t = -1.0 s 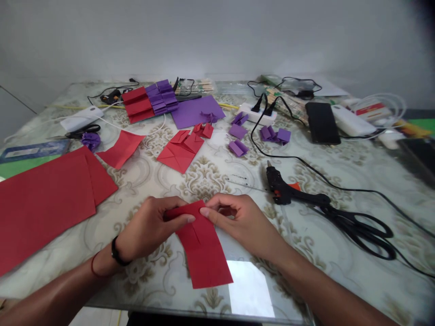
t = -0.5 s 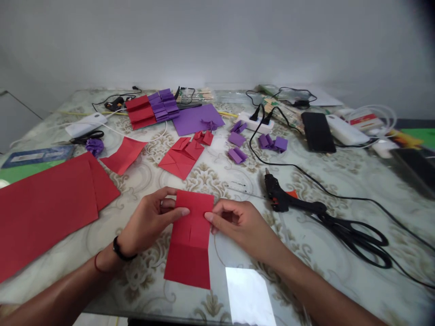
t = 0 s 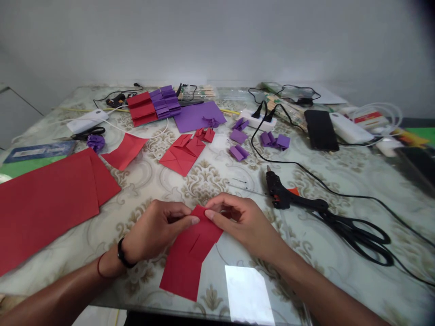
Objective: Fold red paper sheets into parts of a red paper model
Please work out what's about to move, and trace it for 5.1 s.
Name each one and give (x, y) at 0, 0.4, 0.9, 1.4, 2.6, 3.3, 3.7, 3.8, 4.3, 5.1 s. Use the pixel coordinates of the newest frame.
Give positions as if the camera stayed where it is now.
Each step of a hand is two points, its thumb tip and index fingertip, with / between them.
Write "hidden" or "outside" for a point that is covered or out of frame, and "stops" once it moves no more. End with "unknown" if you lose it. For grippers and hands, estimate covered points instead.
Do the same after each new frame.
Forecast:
red paper strip: (191, 250) (191, 257) (189, 259) (188, 245) (195, 227) (197, 241) (196, 236) (197, 236) (191, 227) (192, 222)
left hand: (198, 218)/(192, 233) (197, 225)/(189, 238) (198, 227)/(193, 242) (193, 214)/(183, 227) (196, 222)/(191, 226) (199, 229)/(175, 239) (197, 223)/(172, 235) (197, 222)/(173, 235) (194, 222)/(182, 233) (194, 214)/(194, 221)
right hand: (204, 211)/(204, 214) (202, 215)/(199, 218) (200, 218)/(199, 226) (205, 212)/(202, 219) (203, 220)/(203, 200) (204, 216)/(200, 222) (201, 215)/(203, 228) (202, 214)/(205, 229) (202, 215)/(209, 232) (199, 217)/(210, 236)

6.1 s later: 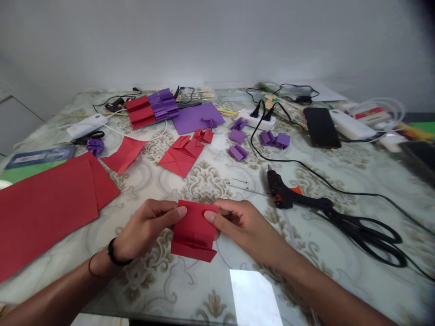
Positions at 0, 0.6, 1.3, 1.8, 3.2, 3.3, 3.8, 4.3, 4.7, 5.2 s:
red paper strip: (195, 231) (199, 238) (199, 220) (203, 215) (203, 211) (204, 210) (204, 200) (200, 199) (193, 200) (199, 205)
left hand: (187, 207)/(176, 230) (189, 208)/(175, 230) (184, 204)/(196, 219) (197, 215)/(201, 202) (197, 221)/(202, 199) (197, 224)/(202, 199) (188, 208)/(193, 195) (178, 191)/(186, 199) (189, 207)/(185, 195) (188, 195)/(186, 183)
right hand: (201, 213)/(221, 231) (207, 206)/(232, 231) (204, 217)/(196, 192) (209, 202)/(202, 186) (224, 188)/(213, 182) (230, 182)/(216, 181) (224, 183)/(216, 177) (229, 181)/(216, 184) (214, 193)/(211, 181) (205, 201)/(207, 205)

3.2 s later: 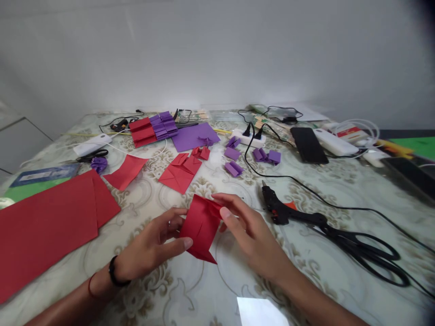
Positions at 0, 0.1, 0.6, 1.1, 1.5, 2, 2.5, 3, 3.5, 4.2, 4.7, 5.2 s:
red paper strip: (201, 228) (202, 228) (202, 217) (198, 217) (192, 217) (197, 222) (196, 253) (202, 242) (192, 217) (196, 219) (190, 221) (192, 225)
folded red paper model with creased base: (180, 173) (180, 173) (180, 173) (180, 173) (180, 173) (180, 173) (180, 171) (189, 199) (186, 197) stops
left hand: (196, 239)/(200, 216) (196, 242)/(200, 216) (187, 225)/(192, 212) (177, 209)/(185, 217) (188, 224)/(184, 212) (187, 212)/(185, 200) (185, 161)/(182, 153) (187, 202)/(182, 188) (181, 232)/(189, 205) (181, 236)/(183, 214) (173, 227)/(178, 218) (175, 228)/(183, 218)
right hand: (220, 205)/(211, 199) (225, 200)/(213, 198) (220, 201)/(213, 194) (224, 199)/(213, 201) (211, 210)/(208, 198) (203, 219)/(205, 222) (207, 249)/(192, 228) (211, 240)/(199, 224) (199, 216)/(196, 200) (204, 234)/(195, 198) (214, 212)/(209, 189) (212, 210)/(209, 194)

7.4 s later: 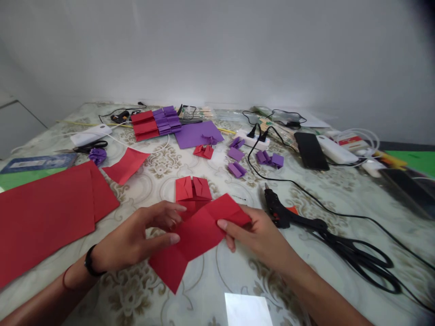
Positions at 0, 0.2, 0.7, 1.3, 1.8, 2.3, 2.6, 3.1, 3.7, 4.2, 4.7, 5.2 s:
red paper strip: (197, 235) (192, 266) (187, 252) (184, 272) (191, 236) (203, 252) (214, 249) (198, 263) (203, 281) (194, 273) (200, 268) (203, 248)
left hand: (180, 236)/(189, 213) (190, 246)/(185, 228) (188, 235)/(193, 218) (193, 238)/(197, 235) (167, 203)/(166, 204) (150, 300)/(182, 250) (199, 246)/(207, 235) (193, 229)/(195, 230) (187, 237)/(187, 248) (196, 238)/(199, 247) (189, 229)/(198, 222) (179, 224)/(183, 199)
right hand: (215, 219)/(222, 228) (201, 242)/(206, 226) (202, 244)/(207, 227) (204, 237)/(207, 250) (202, 239)/(202, 244) (227, 216)/(220, 216) (217, 228)/(214, 237) (210, 225)/(204, 220) (213, 234)/(205, 242) (200, 237)/(198, 243) (210, 226)/(208, 236) (230, 209)/(222, 198)

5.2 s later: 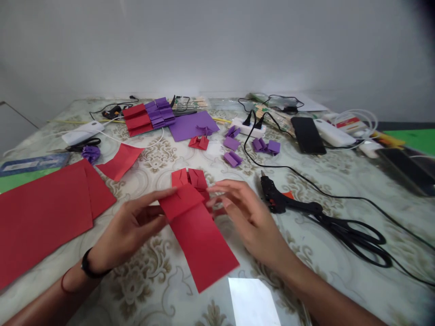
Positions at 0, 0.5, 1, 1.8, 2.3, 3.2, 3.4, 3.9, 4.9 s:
red paper strip: (198, 237) (189, 219) (189, 218) (193, 219) (192, 218) (193, 215) (192, 219) (184, 227) (182, 214)
left hand: (173, 216)/(177, 191) (159, 189)/(166, 200) (169, 203)/(168, 187) (183, 255)/(192, 218) (169, 229)/(183, 218) (170, 222)/(170, 217) (166, 219)/(163, 219) (173, 240)/(178, 221) (168, 224)/(171, 227)
right hand: (224, 198)/(215, 188) (219, 222)/(214, 225) (221, 221)/(233, 223) (211, 210)/(212, 198) (207, 236)/(208, 212) (214, 220)/(213, 219) (213, 222)/(214, 218) (211, 224)/(210, 220) (214, 224)/(218, 228)

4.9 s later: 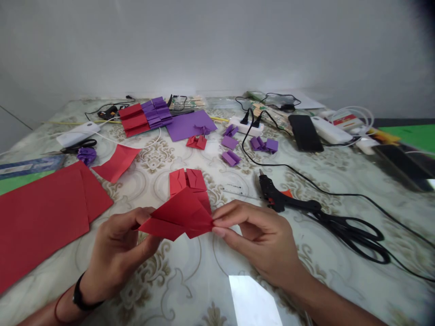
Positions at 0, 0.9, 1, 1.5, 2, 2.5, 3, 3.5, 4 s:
red paper strip: (179, 216) (187, 222) (186, 223) (189, 223) (195, 226) (196, 232) (199, 240) stops
left hand: (165, 227)/(167, 230) (169, 234)/(162, 242) (170, 233)/(161, 241) (172, 231)/(164, 239) (172, 232)/(167, 235) (178, 238)/(175, 238) (164, 239)/(172, 242) (163, 245)/(148, 231) (166, 240)/(171, 239)
right hand: (212, 226)/(216, 230) (201, 236)/(196, 231) (202, 229)/(199, 234) (196, 241)/(199, 224) (199, 232)/(203, 237) (199, 236)/(192, 239) (219, 235)/(194, 227) (206, 243)/(194, 235) (213, 237)/(196, 234)

